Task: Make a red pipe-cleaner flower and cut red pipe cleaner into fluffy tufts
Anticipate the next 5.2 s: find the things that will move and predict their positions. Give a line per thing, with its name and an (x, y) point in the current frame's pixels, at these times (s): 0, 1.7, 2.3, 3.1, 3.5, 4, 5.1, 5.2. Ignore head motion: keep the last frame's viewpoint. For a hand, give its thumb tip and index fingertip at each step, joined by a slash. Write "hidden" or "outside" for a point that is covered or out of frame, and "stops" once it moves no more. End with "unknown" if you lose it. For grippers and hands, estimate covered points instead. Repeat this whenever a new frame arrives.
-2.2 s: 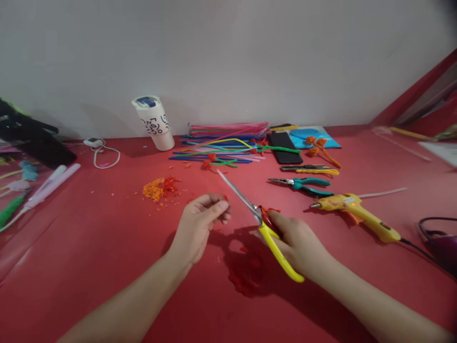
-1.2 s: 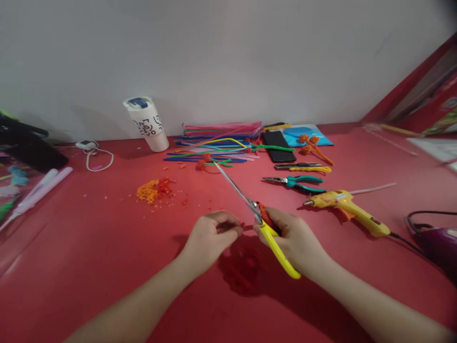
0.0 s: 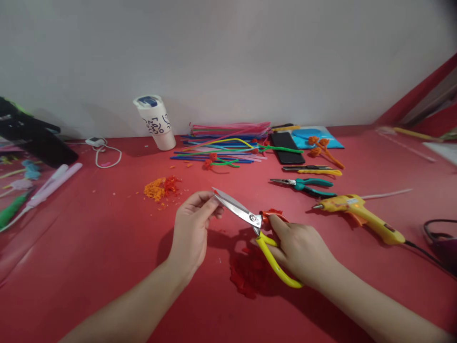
yellow-handled scissors: (257, 225) (286, 210) (287, 210) (272, 206) (265, 229) (265, 226) (267, 219) (266, 216)
short red pipe-cleaner piece: (216, 192) (252, 222) hidden hidden hidden hidden hidden hidden
short red pipe-cleaner piece: hidden hidden hidden hidden (256, 237) (257, 234) (243, 213) (233, 204)
left hand: (218, 200)/(218, 199) (252, 226)/(254, 228) (253, 230)/(249, 237) (243, 246)/(248, 253) (258, 236)/(255, 239) (255, 240)/(258, 243) (246, 222)/(243, 221) (237, 211)/(234, 211)
right hand: (258, 237)/(271, 234) (265, 225)/(264, 227) (276, 224)/(281, 228) (279, 220)/(282, 218) (262, 244)/(266, 245) (263, 241)/(272, 244) (262, 233)/(273, 234) (262, 232)/(273, 231)

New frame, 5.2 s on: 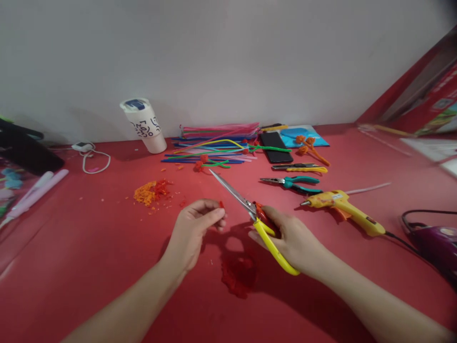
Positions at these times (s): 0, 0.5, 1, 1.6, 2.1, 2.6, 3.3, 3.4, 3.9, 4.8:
yellow-handled scissors: (255, 215) (249, 226) (249, 226) (249, 225) (248, 225) (262, 213) (261, 218) (256, 219) (248, 223) (249, 224)
short red pipe-cleaner piece: (221, 205) (208, 196) (206, 195) (205, 195) (204, 195) (236, 217) (245, 231) (234, 217) (206, 196) (205, 196)
left hand: (225, 212)/(222, 212) (210, 204)/(209, 204) (209, 202)/(209, 202) (209, 201)/(207, 202) (209, 202)/(208, 202) (235, 221)/(236, 222) (246, 237)/(245, 236) (235, 223)/(234, 224) (210, 202)/(209, 206) (210, 203)/(210, 205)
right hand: (251, 232)/(262, 230) (247, 240)/(258, 230) (248, 240)/(261, 233) (247, 240)/(261, 235) (248, 239)/(264, 238) (249, 226)/(255, 233) (250, 232)/(259, 236) (250, 233)/(263, 234) stops

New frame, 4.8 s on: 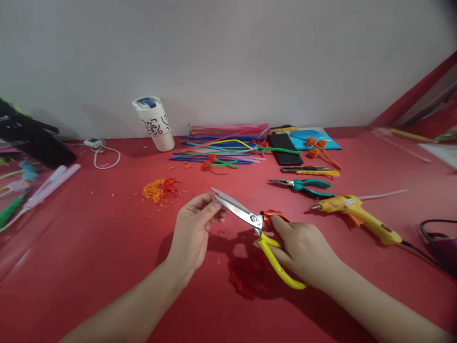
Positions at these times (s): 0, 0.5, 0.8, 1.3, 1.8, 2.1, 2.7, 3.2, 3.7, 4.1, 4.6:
yellow-handled scissors: (258, 225) (257, 223) (275, 215) (266, 222) (260, 221) (257, 226) (258, 227) (258, 227) (259, 223) (275, 219) (276, 218)
short red pipe-cleaner piece: (216, 195) (216, 194) (253, 227) (257, 235) (220, 196) (216, 194) (216, 194) (215, 194) (216, 192) (248, 223) (258, 234)
left hand: (221, 202)/(221, 204) (222, 203)/(223, 203) (255, 232)/(255, 235) (262, 243)/(262, 245) (223, 203)/(221, 205) (222, 202)/(221, 203) (221, 201)/(219, 201) (220, 200)/(219, 201) (221, 202)/(220, 202) (249, 229)/(248, 231) (260, 241)/(261, 245)
right hand: (260, 238)/(272, 232) (258, 234)/(273, 236) (258, 227)/(261, 231) (259, 235)/(267, 240) (257, 237)/(267, 230) (257, 240)/(268, 233) (258, 240)/(268, 234) (257, 242)/(272, 240) (258, 236)/(274, 240) (261, 230)/(265, 233) (260, 234)/(265, 238)

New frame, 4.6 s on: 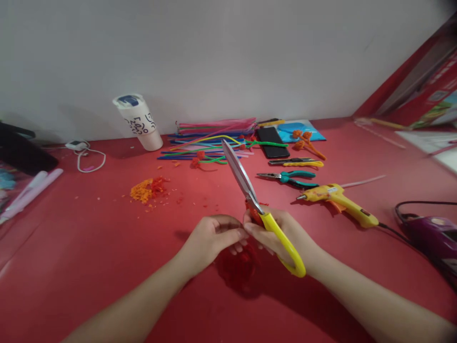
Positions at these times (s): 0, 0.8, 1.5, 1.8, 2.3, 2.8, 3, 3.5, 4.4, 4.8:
yellow-handled scissors: (261, 211) (264, 205) (260, 211) (253, 213) (245, 219) (245, 221) (245, 221) (244, 219) (270, 188) (261, 193)
short red pipe-cleaner piece: (243, 227) (238, 220) (243, 229) (224, 206) (202, 192) (200, 191) (200, 191) (201, 192) hidden hidden
left hand: (245, 233)/(247, 237) (241, 228)/(235, 227) (244, 235)/(243, 236) (228, 213)/(224, 214) (205, 199)/(203, 198) (204, 198)/(203, 197) (203, 198)/(203, 198) (204, 198)/(204, 198) (217, 211)/(217, 220) (219, 228)/(224, 231)
right hand: (245, 227)/(251, 231) (246, 221)/(249, 224) (248, 227)/(252, 230) (243, 230)/(258, 227) (243, 232)/(256, 229) (245, 232)/(257, 229) (245, 232)/(259, 231) (244, 230)/(261, 232) (265, 208)/(269, 212) (269, 206)/(273, 208)

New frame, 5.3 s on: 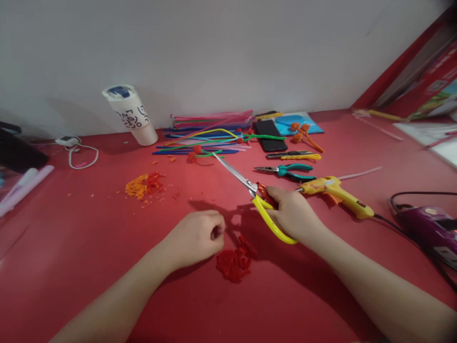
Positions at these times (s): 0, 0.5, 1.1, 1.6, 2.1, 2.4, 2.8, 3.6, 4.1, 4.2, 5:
yellow-handled scissors: (253, 191) (247, 211) (246, 210) (244, 208) (242, 214) (241, 214) (241, 214) (242, 213) (256, 198) (258, 197) (241, 209)
short red pipe-cleaner piece: hidden (240, 225) (239, 222) (205, 190) (198, 186) (198, 186) (196, 186) (196, 185) (238, 216) (241, 220) (199, 185)
left hand: (218, 235)/(219, 241) (242, 226)/(233, 219) (237, 228)/(240, 229) (207, 197)/(204, 197) (203, 194)/(201, 193) (202, 193)/(200, 192) (201, 192)/(201, 191) (200, 191)/(199, 189) (239, 221)/(241, 223) (241, 224)/(243, 226) (203, 193)/(200, 192)
right hand: (260, 207)/(268, 208) (242, 230)/(245, 232) (242, 227)/(252, 228) (244, 223)/(256, 217) (242, 228)/(255, 222) (240, 227)/(255, 223) (240, 228)/(257, 225) (242, 223)/(259, 226) (241, 217)/(242, 218) (242, 219)/(244, 218) (240, 225)/(254, 219)

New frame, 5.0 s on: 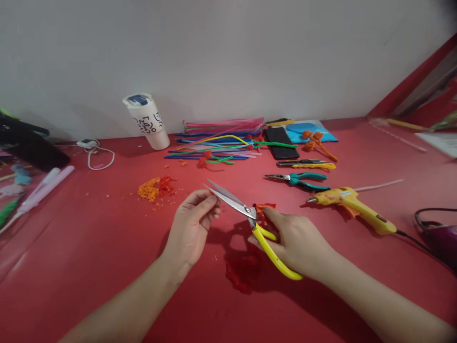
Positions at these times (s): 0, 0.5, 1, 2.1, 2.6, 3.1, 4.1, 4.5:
yellow-handled scissors: (252, 217) (252, 222) (252, 223) (279, 212) (262, 217) (253, 221) stops
short red pipe-cleaner piece: (213, 191) (208, 190) (207, 189) (253, 225) (248, 221) (212, 195) (209, 191) (209, 191)
left hand: (216, 200)/(213, 199) (211, 196)/(210, 197) (211, 196)/(210, 196) (251, 228)/(253, 232) (248, 227)/(248, 227) (216, 201)/(214, 201) stops
right hand: (252, 233)/(265, 228) (251, 237)/(265, 232) (251, 237)/(266, 235) (259, 225)/(260, 228) (255, 231)/(269, 232) (252, 235)/(265, 230) (251, 236)/(268, 237) (251, 234)/(269, 237)

